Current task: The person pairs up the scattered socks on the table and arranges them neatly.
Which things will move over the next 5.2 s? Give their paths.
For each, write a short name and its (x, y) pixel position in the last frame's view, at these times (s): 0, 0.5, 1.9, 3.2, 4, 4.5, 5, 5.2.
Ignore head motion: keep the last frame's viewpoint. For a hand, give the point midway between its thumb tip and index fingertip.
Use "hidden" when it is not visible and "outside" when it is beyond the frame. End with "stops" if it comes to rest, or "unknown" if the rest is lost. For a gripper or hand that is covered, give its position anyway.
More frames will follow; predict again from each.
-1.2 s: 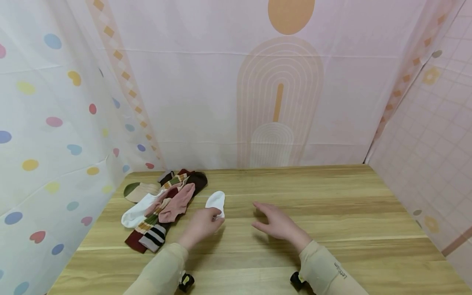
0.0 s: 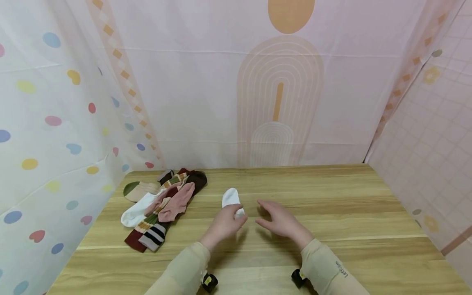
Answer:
white ankle sock: (232, 203) (232, 211) (236, 211) (251, 198) (253, 191) stops
left hand: (233, 209) (219, 190) (216, 203) (228, 210) (230, 204) (232, 199) (224, 192) (217, 190)
right hand: (246, 209) (238, 215) (229, 234) (258, 212) (258, 202) (256, 193) (252, 191) (249, 192)

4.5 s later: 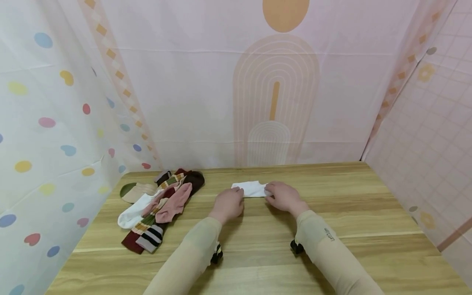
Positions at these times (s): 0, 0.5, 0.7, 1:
left hand: (230, 199) (222, 192) (215, 190) (207, 189)
right hand: (254, 193) (250, 191) (247, 192) (243, 193)

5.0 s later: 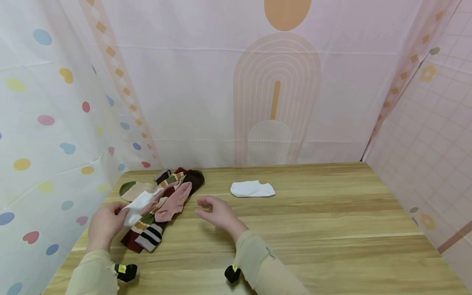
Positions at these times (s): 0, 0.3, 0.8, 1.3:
white ankle sock: (139, 206) (143, 199) (149, 200) (162, 205)
left hand: (119, 207) (123, 197) (134, 192) (144, 196)

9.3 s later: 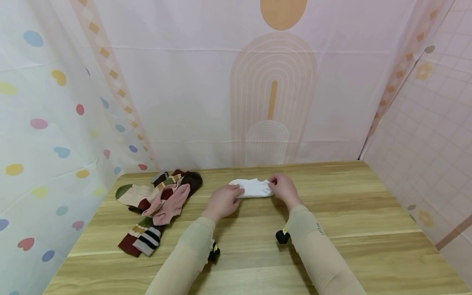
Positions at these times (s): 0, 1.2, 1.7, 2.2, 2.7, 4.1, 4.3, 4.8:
white ankle sock: (251, 188) (250, 188) (250, 188) (250, 189) (249, 181) (248, 173) stops
left hand: (232, 195) (231, 195) (232, 199) (232, 200) (232, 195) (234, 181) (234, 180) (230, 179)
right hand: (258, 183) (249, 194) (247, 199) (247, 203) (245, 196) (243, 183) (244, 180) (244, 179)

